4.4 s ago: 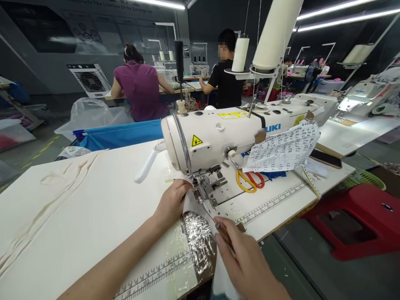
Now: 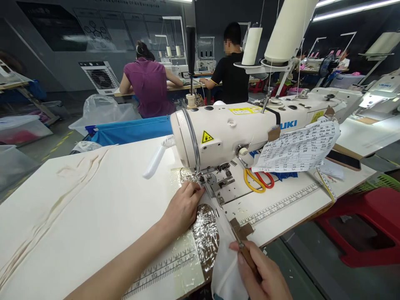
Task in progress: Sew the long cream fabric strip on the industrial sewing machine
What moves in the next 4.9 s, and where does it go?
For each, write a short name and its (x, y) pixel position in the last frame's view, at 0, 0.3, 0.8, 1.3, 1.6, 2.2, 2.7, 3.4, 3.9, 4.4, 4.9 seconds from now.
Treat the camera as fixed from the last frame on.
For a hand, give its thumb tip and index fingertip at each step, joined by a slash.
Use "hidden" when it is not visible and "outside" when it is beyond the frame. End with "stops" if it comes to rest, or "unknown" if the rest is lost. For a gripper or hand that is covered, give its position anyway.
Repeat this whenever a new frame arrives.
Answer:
wooden-handled awl: (242, 248) (235, 236) (225, 220) (216, 216) (193, 235) (214, 204) stops
sheer white fabric piece: (225, 254) (222, 250) (215, 237) (206, 232) (197, 235) (199, 215) stops
long cream fabric strip: (224, 222) (220, 216) (215, 207) (212, 203) (218, 215) (210, 193) stops
left hand: (195, 195)/(207, 190) (194, 196)/(207, 191) (196, 197)/(206, 194) (194, 197)/(204, 187) (200, 191)/(201, 195) (196, 187)/(197, 191) stops
right hand: (239, 254)/(230, 247) (237, 244)/(225, 235) (229, 226)/(218, 217) (223, 224)/(210, 213) (204, 241)/(188, 229) (218, 210)/(212, 200) stops

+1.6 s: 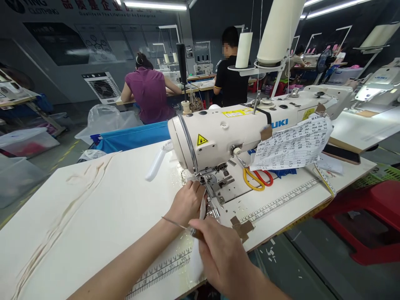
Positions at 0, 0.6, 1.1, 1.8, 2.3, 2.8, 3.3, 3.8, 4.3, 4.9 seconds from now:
wooden-handled awl: (194, 232) (215, 204) (214, 202) (213, 202) stops
sheer white fabric piece: (199, 233) (201, 215) stops
long cream fabric strip: (220, 215) (211, 193) (211, 192) stops
right hand: (205, 237)/(190, 227) (219, 209)/(213, 200) (217, 211)/(213, 200) (217, 211)/(212, 200) (218, 211)/(212, 201) (217, 212)/(212, 201) (217, 211)/(213, 200) (217, 211)/(212, 201) (218, 214)/(212, 201) (218, 214)/(213, 200)

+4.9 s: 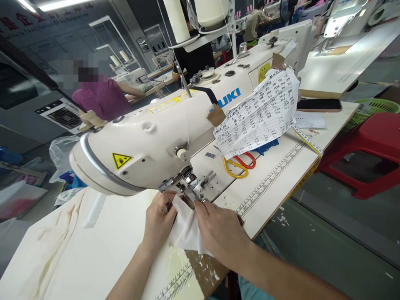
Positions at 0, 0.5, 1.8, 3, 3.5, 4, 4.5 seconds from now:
wooden-handled awl: (195, 206) (195, 207) (226, 248) (210, 231) (200, 222) (204, 233) (230, 218)
sheer white fabric piece: (185, 227) (185, 227) (208, 248) (205, 241) (196, 230) (198, 231) (190, 214)
long cream fabric strip: (191, 196) (191, 196) (209, 221) (201, 217) (193, 213) (197, 217) (220, 238)
left hand: (178, 198)/(178, 202) (177, 198)/(178, 202) (183, 216)/(190, 198) (194, 225)/(194, 203) (186, 215)/(189, 198) (185, 214)/(188, 199) (193, 219)/(193, 201)
right hand: (206, 218)/(196, 206) (204, 217)/(195, 207) (236, 256)/(219, 244) (218, 235)/(206, 229) (208, 225)/(199, 220) (209, 238)/(200, 233) (229, 221)/(223, 217)

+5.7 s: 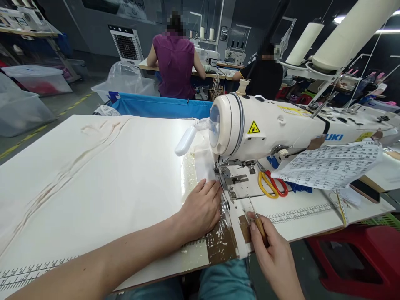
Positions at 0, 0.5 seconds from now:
wooden-handled awl: (258, 221) (244, 221)
sheer white fabric piece: (204, 171) (203, 162)
long cream fabric strip: (234, 221) (231, 213)
left hand: (221, 206)/(223, 188) (218, 194)/(220, 183)
right hand: (253, 224)/(247, 217) (240, 218)/(232, 208)

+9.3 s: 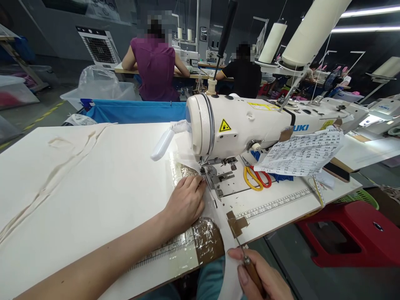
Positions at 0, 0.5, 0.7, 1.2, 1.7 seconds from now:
wooden-handled awl: (228, 250) (213, 252) (226, 214) (211, 195) (211, 193)
sheer white fabric piece: (225, 238) (201, 230) (217, 219) (207, 209) (205, 207)
long cream fabric strip: (221, 215) (220, 216) (217, 199) (210, 185) (210, 184)
left hand: (202, 195)/(206, 184) (198, 178)/(202, 180) (199, 181)/(201, 182) (200, 179)/(202, 181) (200, 177)/(199, 179)

